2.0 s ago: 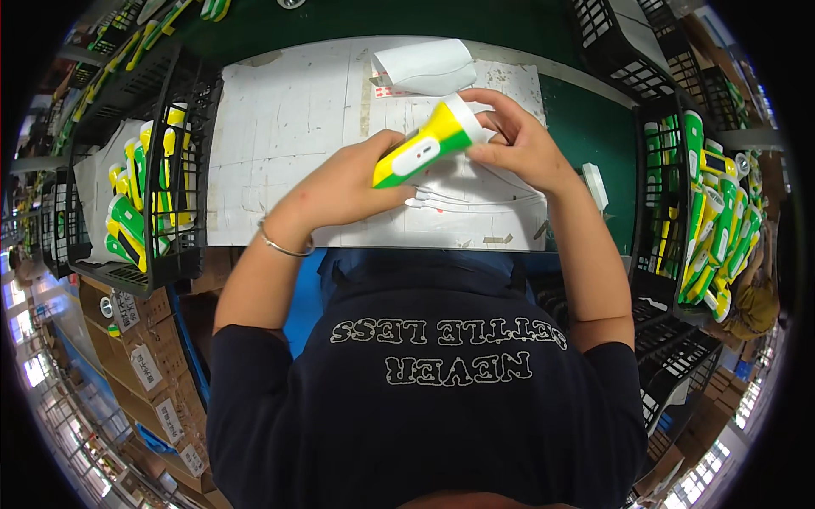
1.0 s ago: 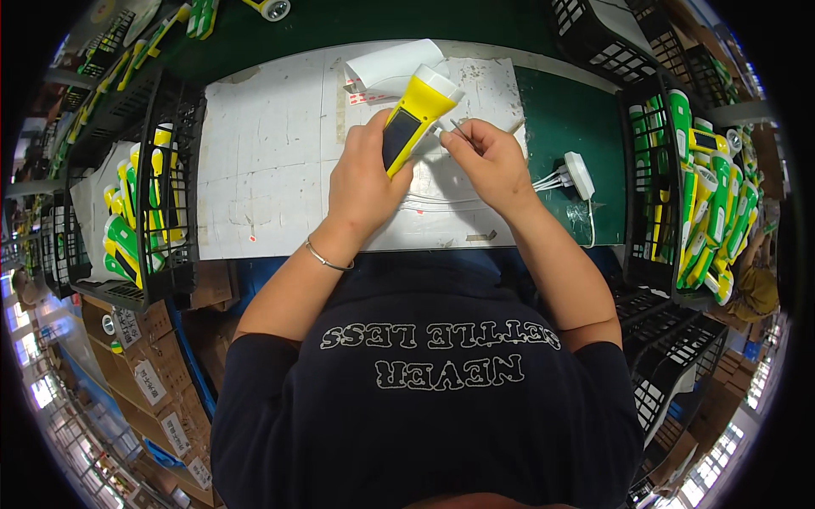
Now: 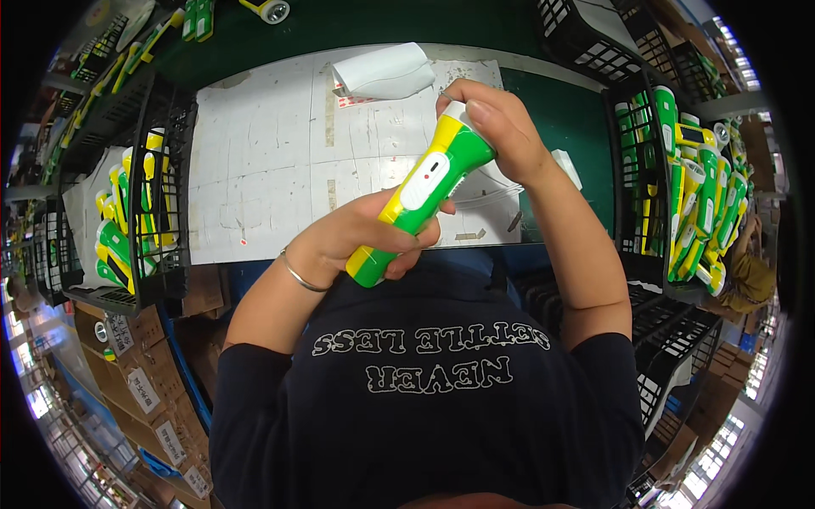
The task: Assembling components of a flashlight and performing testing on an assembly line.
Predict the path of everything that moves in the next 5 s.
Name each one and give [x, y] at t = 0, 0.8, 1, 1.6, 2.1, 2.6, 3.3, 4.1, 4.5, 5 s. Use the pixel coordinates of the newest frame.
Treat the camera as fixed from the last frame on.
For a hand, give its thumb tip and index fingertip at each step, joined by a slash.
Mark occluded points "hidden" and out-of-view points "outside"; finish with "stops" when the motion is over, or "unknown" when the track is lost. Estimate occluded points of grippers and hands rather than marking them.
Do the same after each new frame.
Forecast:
green and yellow flashlight: [422, 195] [405, 162] [395, 166] [398, 171] [400, 157] [402, 159] [403, 189] [400, 213] [396, 210] [114, 160]
thin metal pick: hidden [484, 116] [477, 143] hidden hidden hidden hidden hidden hidden hidden
left hand: [422, 235]/[437, 196] [402, 144]/[415, 139] [390, 135]/[407, 146] [406, 150]/[411, 147] [328, 190]/[333, 154] [369, 212]/[366, 172] [393, 185]/[413, 182] [392, 209]/[414, 204] [388, 196]/[402, 196] [136, 173]/[119, 167]
right hand: [461, 101]/[449, 125] [489, 91]/[461, 97] [481, 125]/[458, 133] [472, 130]/[455, 129] [473, 187]/[465, 113] [467, 151]/[448, 111] [451, 161]/[446, 128] [454, 173]/[443, 143] [449, 172]/[440, 142] [470, 134]/[455, 115]

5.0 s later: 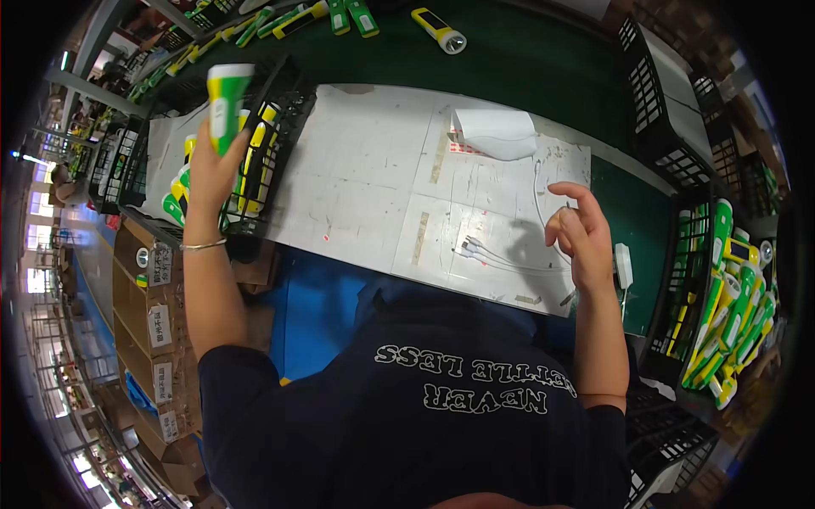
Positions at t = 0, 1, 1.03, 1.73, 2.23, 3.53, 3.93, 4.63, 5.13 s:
green and yellow flashlight: [438, 29] [474, 6] [478, 7] [522, 169] [520, 202] [525, 257] [512, 216] [500, 206] [493, 198]
left hand: [245, 134]/[227, 121] [441, 42]/[455, 29] [445, 43]/[459, 31] [496, 143]/[513, 170] [498, 163]/[518, 190] [524, 222]/[533, 229] [514, 184]/[519, 188] [483, 154]/[511, 176] [473, 147]/[496, 160]
right hand: [558, 212]/[549, 191] [496, 249]/[495, 237] [497, 245]/[496, 234] [517, 254]/[512, 245] [509, 264]/[505, 267] [481, 288]/[475, 295] [531, 252]/[535, 260] [491, 267]/[515, 265] [485, 307]/[520, 298]

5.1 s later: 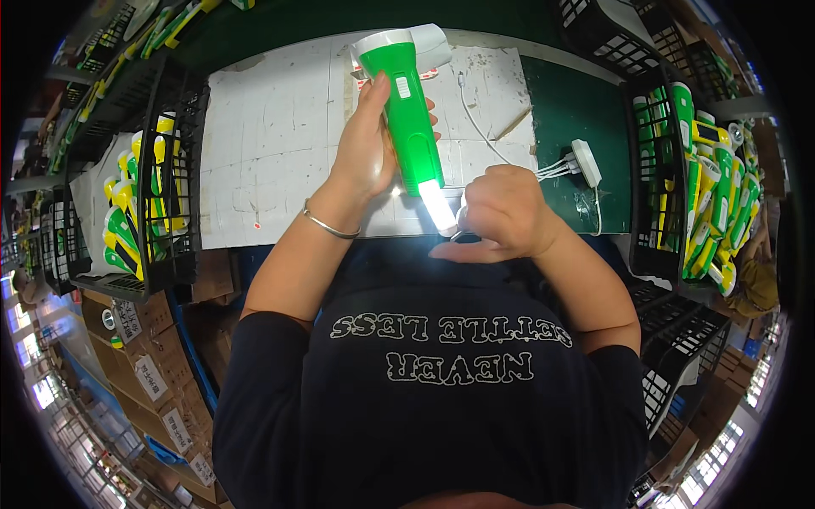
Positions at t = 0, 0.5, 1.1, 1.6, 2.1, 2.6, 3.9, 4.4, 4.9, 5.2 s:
green and yellow flashlight: [406, 117] [411, 117] [437, 130] [421, 142] [393, 117] [418, 104] [136, 149] [405, 179] [415, 146] [410, 148]
white charging cable: [481, 132] [481, 132] [481, 132] [488, 142] [493, 149] [497, 159] [457, 137] stops
thin metal pick: hidden hidden hidden hidden hidden [472, 104] [476, 122] [480, 107] [483, 93] [486, 84]
left hand: [379, 76]/[412, 83] [377, 77]/[423, 85] [447, 155]/[436, 117] [376, 187]/[375, 149] [408, 150]/[385, 110] [425, 146]/[404, 97] [155, 170]/[121, 152] [407, 225]/[414, 172] [404, 188]/[400, 132] [415, 142]/[419, 111]
right hand: [444, 246]/[481, 226] [444, 214]/[486, 192] [479, 128]/[483, 90] [483, 169]/[466, 92] [451, 97]/[463, 96] [451, 122]/[457, 128] [449, 130]/[454, 111] [438, 103]/[440, 101] [444, 89]/[444, 99] [493, 54]/[459, 72]

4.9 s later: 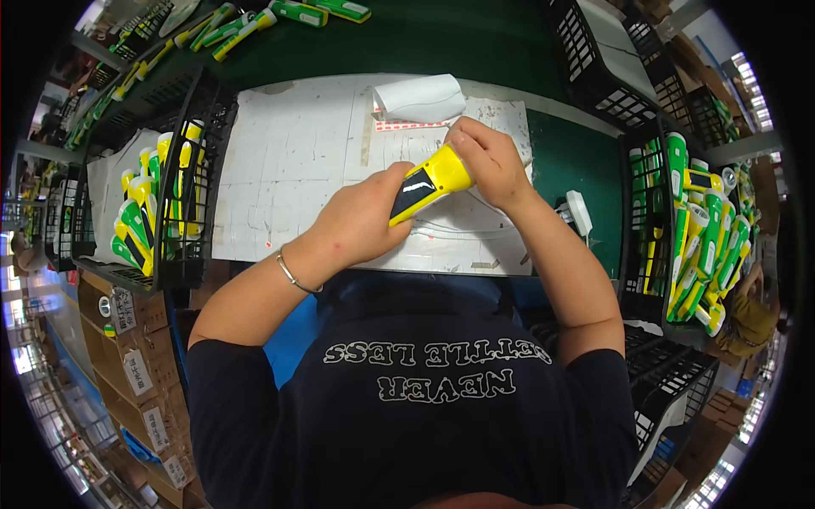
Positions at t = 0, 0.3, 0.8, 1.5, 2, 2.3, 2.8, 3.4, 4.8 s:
green and yellow flashlight: [422, 187] [417, 188] [415, 194] [179, 121] hidden hidden hidden hidden hidden
green and yellow flashlight: [341, 8] [341, 8] [341, 8] [341, 8] [341, 8] [341, 8] outside [452, 62] [449, 189]
bunch of white charging leads: [466, 230] [466, 230] [466, 230] [466, 230] [466, 230] [466, 230] [466, 230] [466, 230] [499, 220]
thin metal pick: [487, 142] [489, 134] [479, 198] [481, 207] hidden hidden hidden hidden hidden
left hand: [408, 224]/[409, 173] [422, 184]/[428, 155] [415, 156]/[431, 173] [207, 139]/[183, 117] [169, 131]/[147, 110] [342, 17]/[333, 0] [392, 30]/[390, 2] [393, 72]/[428, 83] [424, 144]/[450, 153]
right hand: [451, 138]/[450, 146] [497, 107]/[466, 121] [483, 181]/[460, 194] [482, 193]/[462, 202] [443, 210]/[435, 212] [426, 241]/[426, 235] [424, 236]/[425, 232] [432, 245]/[432, 243] [449, 222]/[463, 224]

